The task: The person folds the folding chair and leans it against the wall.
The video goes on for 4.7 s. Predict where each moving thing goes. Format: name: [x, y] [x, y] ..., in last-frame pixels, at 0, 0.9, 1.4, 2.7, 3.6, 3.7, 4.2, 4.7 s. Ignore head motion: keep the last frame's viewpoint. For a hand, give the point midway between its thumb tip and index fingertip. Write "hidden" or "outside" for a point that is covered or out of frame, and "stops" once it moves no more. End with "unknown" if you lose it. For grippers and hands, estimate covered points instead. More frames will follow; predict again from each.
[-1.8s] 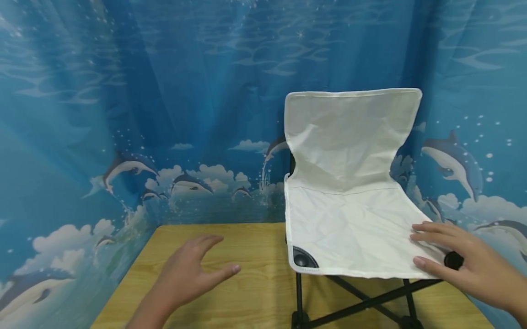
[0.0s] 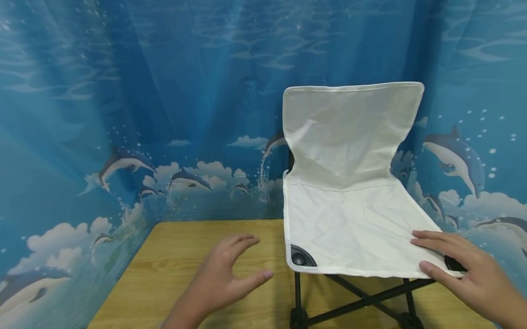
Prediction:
left hand: [267, 255] [281, 249] [288, 250] [315, 259] [336, 256] [336, 256] [334, 259] [335, 260]

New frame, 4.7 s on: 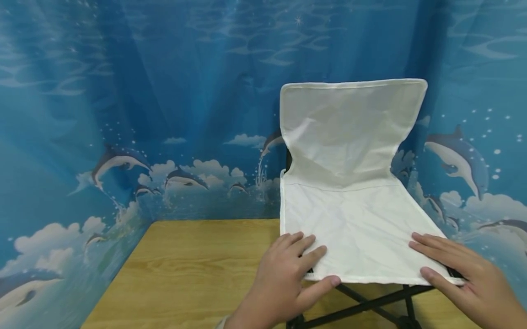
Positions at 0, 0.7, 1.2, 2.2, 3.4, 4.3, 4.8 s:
white folding chair with black frame: [345, 191] [343, 191] [341, 191] [333, 192] [320, 194] [312, 194] [309, 194]
right hand: [412, 254] [410, 255] [408, 257] [400, 259] [387, 261] [379, 260] [375, 260]

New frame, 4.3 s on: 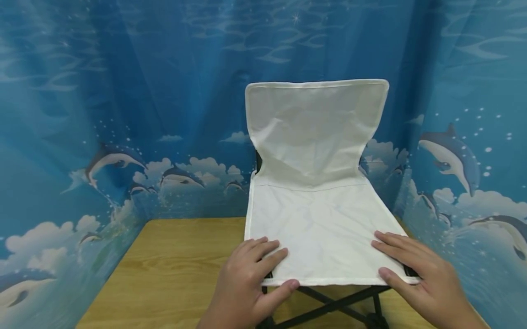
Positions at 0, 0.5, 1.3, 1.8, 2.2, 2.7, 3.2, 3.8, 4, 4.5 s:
white folding chair with black frame: [310, 191] [308, 191] [305, 191] [303, 190] [302, 189] [301, 190] stops
right hand: [375, 255] [372, 256] [368, 256] [366, 255] [364, 256] [362, 256] [360, 256] unknown

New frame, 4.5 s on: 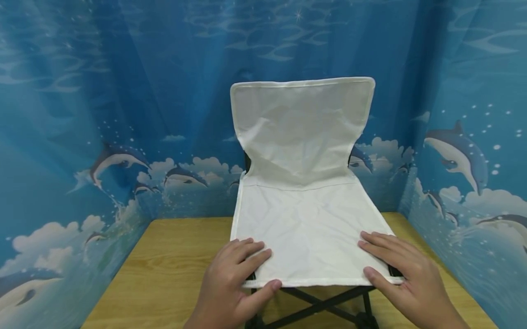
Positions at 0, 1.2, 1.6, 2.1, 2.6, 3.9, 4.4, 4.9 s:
white folding chair with black frame: [300, 190] [300, 189] [300, 189] [300, 190] [300, 189] [275, 191] [269, 191] [268, 191]
left hand: [276, 268] [276, 267] [276, 267] [276, 267] [275, 267] [239, 267] [232, 267] [230, 267]
right hand: [362, 256] [362, 257] [361, 256] [361, 257] [360, 257] [324, 260] [316, 261] [315, 262]

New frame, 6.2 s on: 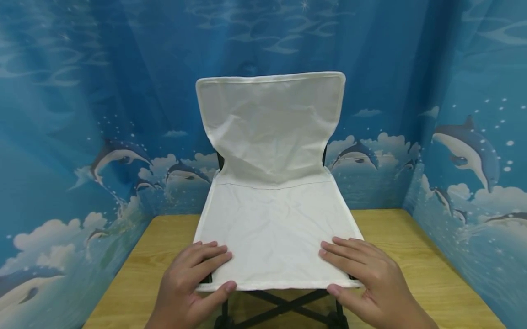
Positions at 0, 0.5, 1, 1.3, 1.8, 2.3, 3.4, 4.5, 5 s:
white folding chair with black frame: [273, 188] [274, 188] [274, 188] [275, 189] [274, 189] [273, 190] [275, 193] [276, 201] [278, 203]
left hand: [235, 269] [236, 268] [239, 268] [241, 267] [243, 266] [245, 262] [256, 256] [281, 248] [283, 246]
right hand: [323, 269] [321, 270] [318, 270] [317, 270] [313, 268] [311, 266] [313, 256] [306, 248] [315, 244]

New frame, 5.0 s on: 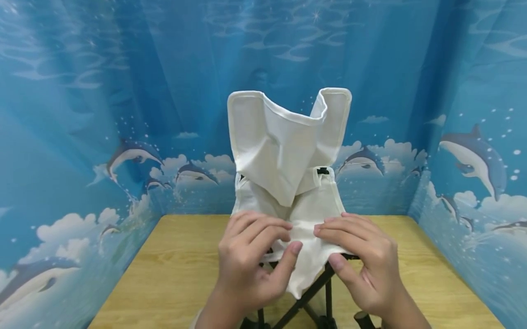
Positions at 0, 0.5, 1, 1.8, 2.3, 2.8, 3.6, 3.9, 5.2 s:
white folding chair with black frame: [288, 201] [294, 207] [299, 208] [302, 210] [302, 210] [302, 210] [302, 210] [302, 209] [302, 204]
left hand: [293, 242] [289, 249] [291, 245] [293, 244] [296, 240] [301, 241] [298, 242] [298, 238] [300, 232]
right hand: [324, 241] [335, 244] [332, 241] [325, 240] [323, 236] [329, 237] [334, 234] [329, 231] [319, 228]

